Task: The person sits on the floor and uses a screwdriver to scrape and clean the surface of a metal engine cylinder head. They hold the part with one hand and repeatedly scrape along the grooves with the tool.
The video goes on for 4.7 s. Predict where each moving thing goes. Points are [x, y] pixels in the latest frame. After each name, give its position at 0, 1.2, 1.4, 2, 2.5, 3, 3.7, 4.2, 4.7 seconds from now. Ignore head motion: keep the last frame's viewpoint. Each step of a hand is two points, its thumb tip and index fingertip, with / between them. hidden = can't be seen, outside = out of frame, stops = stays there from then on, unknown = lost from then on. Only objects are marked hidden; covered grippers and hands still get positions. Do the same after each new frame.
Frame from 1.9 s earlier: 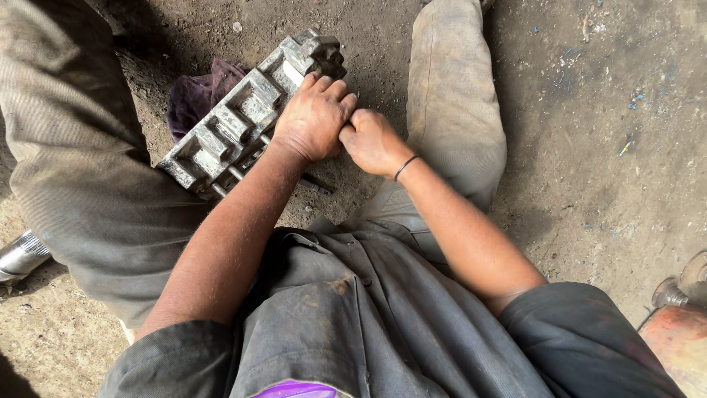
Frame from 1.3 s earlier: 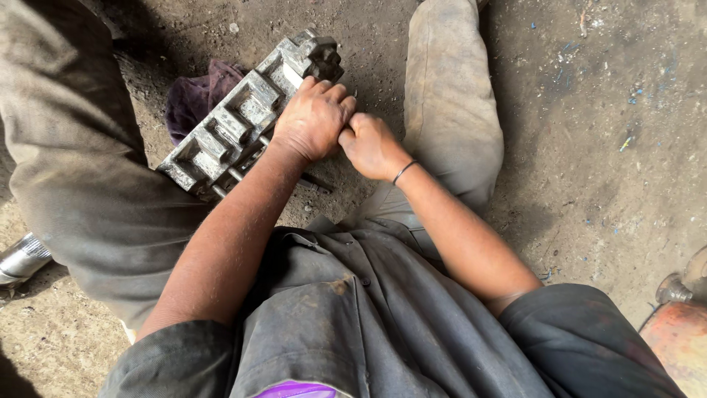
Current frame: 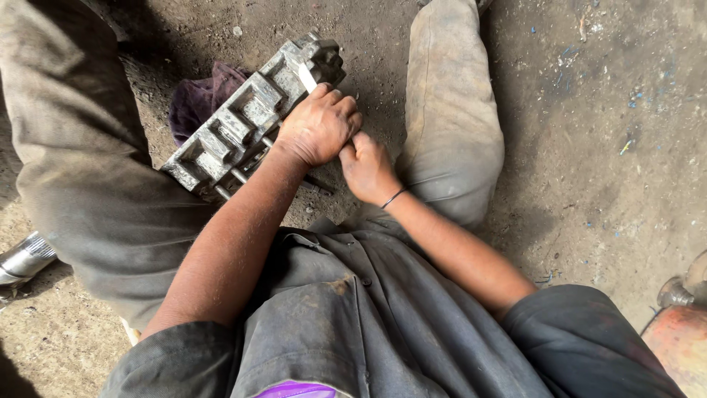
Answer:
scraper blade with yellow-green handle: [333, 114] [336, 118] [333, 121] [333, 124] [332, 120] [328, 120] [329, 128] stops
left hand: [350, 127]/[347, 123] [354, 133]/[352, 129] [351, 132]/[349, 124] [351, 134]/[346, 130] [350, 134]/[344, 131] [345, 135]/[339, 132] [343, 145]/[341, 139] [343, 151]/[342, 133] [339, 151]/[341, 133]
right hand: [344, 142]/[349, 146] [346, 150]/[351, 152] [351, 145]/[356, 148] [348, 151]/[352, 154] [343, 152]/[347, 152] [342, 151]/[347, 151] [340, 156]/[345, 161] stops

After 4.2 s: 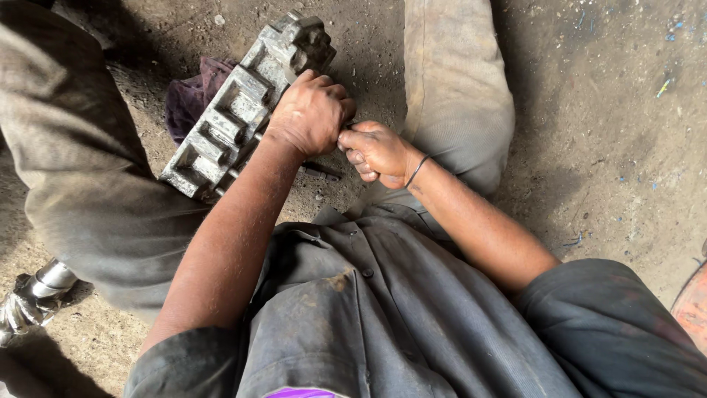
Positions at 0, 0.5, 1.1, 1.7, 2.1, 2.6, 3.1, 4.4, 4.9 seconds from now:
left hand: [345, 134]/[342, 115] [341, 135]/[340, 115] [339, 139]/[342, 113] [338, 148]/[344, 116] [342, 141]/[344, 116] [341, 140]/[340, 109] [331, 142]/[340, 109] [339, 141]/[341, 113] [342, 130]/[341, 109]

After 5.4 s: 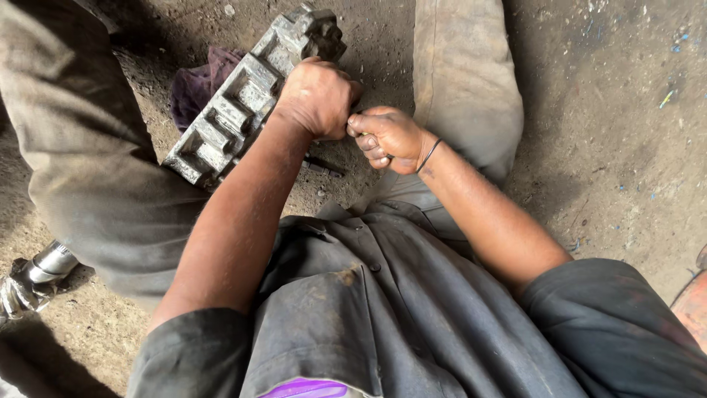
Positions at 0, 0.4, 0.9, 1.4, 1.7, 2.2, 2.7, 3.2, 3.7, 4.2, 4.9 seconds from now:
scraper blade with yellow-green handle: [337, 103] [333, 113] [332, 112] [331, 111] [334, 105] [331, 104] [340, 119] [342, 115] [340, 120] [329, 132] [322, 137]
left hand: [341, 124]/[344, 105] [343, 130]/[344, 110] [340, 132]/[345, 107] [337, 132]/[344, 107] [333, 126]/[344, 103] [340, 131]/[346, 101] [351, 141]/[359, 113] [352, 141]/[355, 122] [348, 141]/[350, 126] [346, 152]/[350, 132] [331, 162]/[338, 144]
right hand: [352, 119]/[358, 134] [344, 131]/[353, 143] [344, 131]/[352, 142] [342, 130]/[350, 142] [344, 121]/[351, 134] [340, 126]/[345, 140] [355, 136]/[362, 147] [358, 137]/[366, 146] [356, 137]/[365, 146] [346, 151]/[354, 159] [339, 154]/[348, 166]

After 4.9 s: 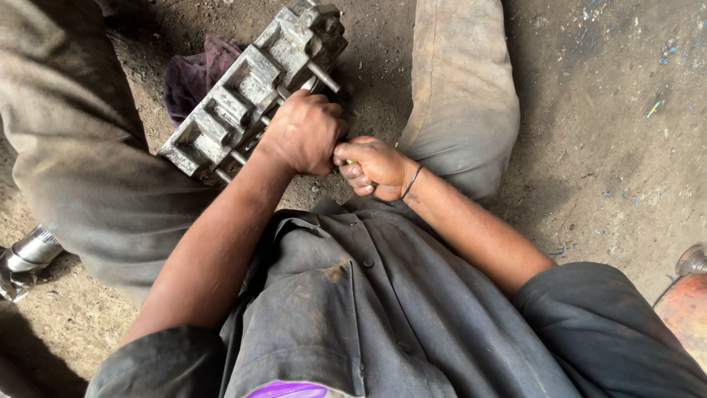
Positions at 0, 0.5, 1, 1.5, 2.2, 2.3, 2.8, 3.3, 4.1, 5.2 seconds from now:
left hand: [326, 158]/[334, 140] [337, 143]/[330, 135] [323, 160]/[328, 147] [325, 157]/[319, 150] [327, 155]/[316, 147] [326, 153]/[317, 145] [338, 156]/[337, 139] [331, 146]/[324, 138] [336, 155]/[332, 138] [337, 155]/[331, 137]

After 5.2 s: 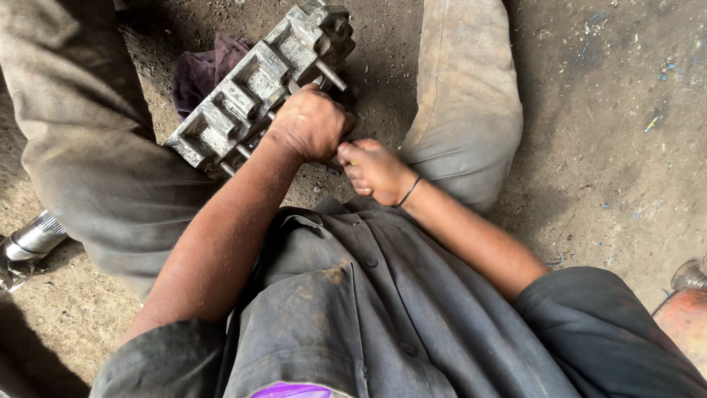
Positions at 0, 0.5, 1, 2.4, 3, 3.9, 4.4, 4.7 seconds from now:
left hand: [340, 156]/[334, 138] [341, 149]/[341, 133] [340, 136]/[335, 132] [335, 149]/[336, 133] [331, 143]/[321, 137] [337, 144]/[330, 138] [344, 136]/[339, 131] [340, 135]/[333, 132]

